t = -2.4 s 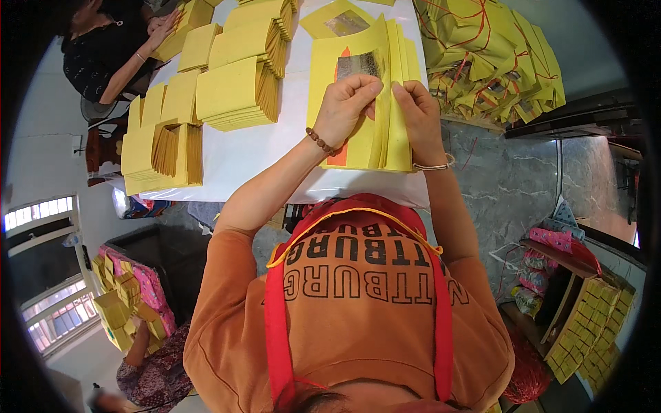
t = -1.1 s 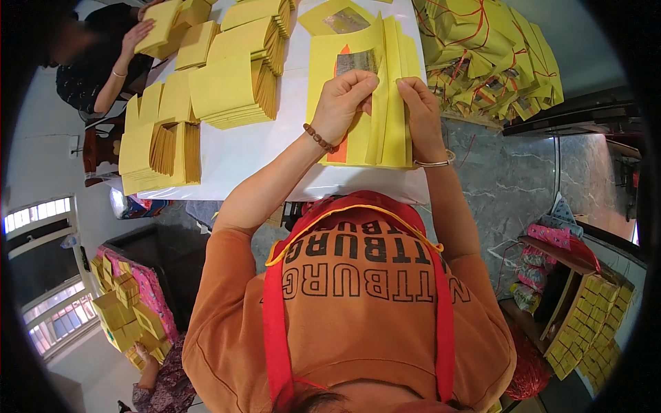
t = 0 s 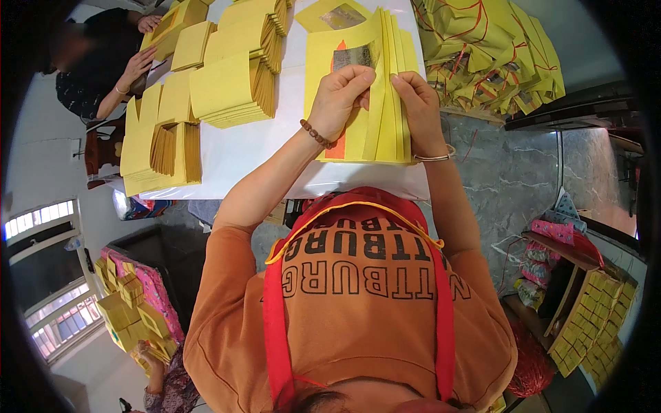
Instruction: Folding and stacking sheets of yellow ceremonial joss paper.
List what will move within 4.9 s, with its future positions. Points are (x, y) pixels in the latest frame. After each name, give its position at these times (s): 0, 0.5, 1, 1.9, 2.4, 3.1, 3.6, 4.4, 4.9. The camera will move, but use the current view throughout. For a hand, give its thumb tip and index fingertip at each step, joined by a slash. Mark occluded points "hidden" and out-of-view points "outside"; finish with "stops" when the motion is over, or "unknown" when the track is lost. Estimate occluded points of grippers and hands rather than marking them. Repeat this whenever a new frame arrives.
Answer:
yellow joss paper sheaf with orange stripe: (356, 89) (355, 88) (359, 89) (362, 90) (359, 89) (352, 41) (365, 73) (360, 29) (400, 14)
left hand: (370, 74)/(377, 77) (367, 75)/(373, 76) (366, 73)/(372, 73) (402, 112)/(367, 50) (383, 94)/(363, 49) (301, 29)/outside (319, 69)/(293, 33) (335, 64)/(335, 48) (296, 17)/outside
right hand: (396, 78)/(390, 86) (395, 78)/(389, 85) (393, 77)/(385, 84) (387, 77)/(381, 84) (396, 72)/(389, 64) (416, 34)/(420, 8) (406, 61)/(399, 40) (395, 57)/(393, 41) (425, 19)/(417, 18)

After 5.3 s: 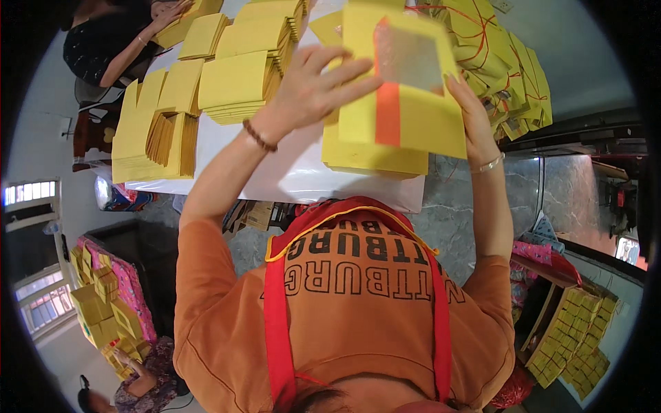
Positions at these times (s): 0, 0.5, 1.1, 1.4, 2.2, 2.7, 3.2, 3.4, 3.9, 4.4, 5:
yellow joss paper sheaf with orange stripe: (403, 85) (381, 118) (380, 96) (378, 96) (378, 91) (378, 94) (376, 91) (379, 82) (377, 96) (310, 94) (238, 135)
thick stack of silver-foil joss paper: (367, 153) (367, 153) (367, 153) (367, 153) (367, 153) (367, 153) (367, 153) (367, 153) (367, 153) (367, 153) (362, 104)
left hand: (345, 84)/(377, 78) (334, 140)/(354, 124) (343, 102)/(342, 108) (340, 99)/(338, 110) (341, 90)/(336, 88) (386, 120)/(388, 82) (374, 116)/(379, 82) (374, 106)/(376, 72) (364, 121)/(377, 95) (328, 113)/(338, 87) (216, 158)/(221, 136)
right hand: (448, 77)/(437, 70) (429, 145)/(424, 127) (416, 117)/(414, 113) (417, 117)/(422, 109) (414, 113)/(417, 109) (413, 113)/(417, 108) (370, 154)/(371, 114) unknown

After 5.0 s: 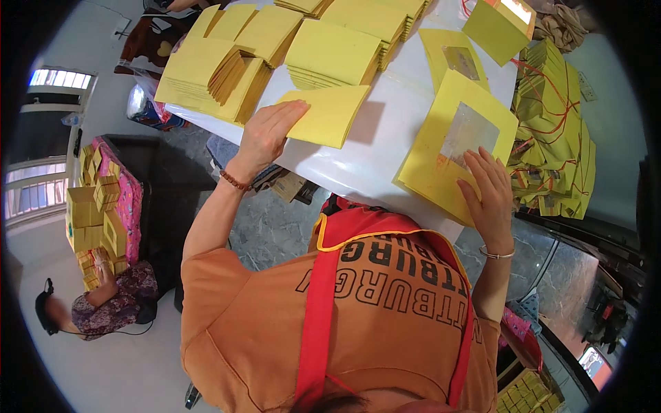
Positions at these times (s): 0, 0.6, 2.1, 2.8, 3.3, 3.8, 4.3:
yellow joss paper sheaf with orange stripe: (324, 114) (314, 130) (313, 122) stops
thick stack of silver-foil joss paper: (458, 145) (451, 146) (454, 144) (464, 149) (471, 154) (476, 165) (480, 170)
left hand: (288, 124)/(303, 105) (293, 136)/(307, 123) (327, 86)/(336, 57) (310, 81)/(335, 53) (400, 142)/(418, 115) (419, 124)/(421, 116) (424, 192)/(438, 128)
right hand: (463, 181)/(468, 156) (459, 186)/(463, 160) (476, 196)/(489, 180) (492, 192)/(503, 174) (487, 190)/(495, 171) (518, 204)/(509, 162) (502, 211)/(512, 173)

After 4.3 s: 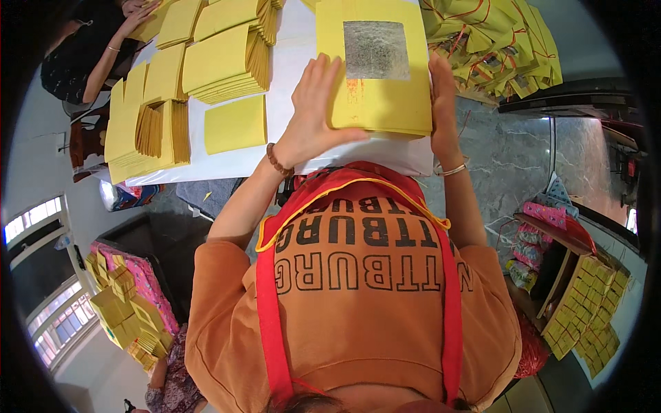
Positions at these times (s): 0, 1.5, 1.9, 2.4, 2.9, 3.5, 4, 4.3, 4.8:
thick stack of silver-foil joss paper: (374, 67) (374, 85) stops
left hand: (353, 128)/(330, 60) (330, 100)/(344, 86) (329, 114)/(345, 93) (340, 125)/(352, 107) (339, 98)/(333, 97) (338, 88)/(338, 93) (326, 74)/(329, 82) (322, 74)/(326, 82) (319, 75)/(324, 83)
right hand: (445, 99)/(439, 57) (407, 123)/(423, 67) (408, 118)/(408, 90) (404, 132)/(406, 92) (405, 127)/(410, 84) (411, 115)/(416, 75) (411, 113)/(432, 61) (409, 114)/(430, 62) unknown

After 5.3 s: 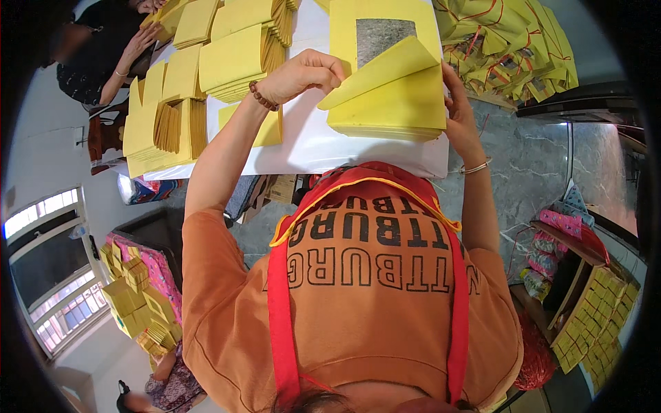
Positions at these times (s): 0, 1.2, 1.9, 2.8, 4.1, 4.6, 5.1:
yellow silver-foil joss paper sheaf: (382, 54) (379, 61) (372, 44) (378, 57) stops
left hand: (334, 83)/(340, 90) (358, 68)/(368, 62) (374, 42)/(381, 45) (374, 43)/(381, 49) (401, 49)/(400, 44) (387, 47)/(386, 53) (402, 47)/(400, 48)
right hand: (423, 109)/(441, 63) (424, 100)/(434, 49) (371, 103)/(380, 62) (480, 54)/(470, 35) (430, 54)/(414, 37) (441, 53)/(416, 39) (424, 58)/(417, 37)

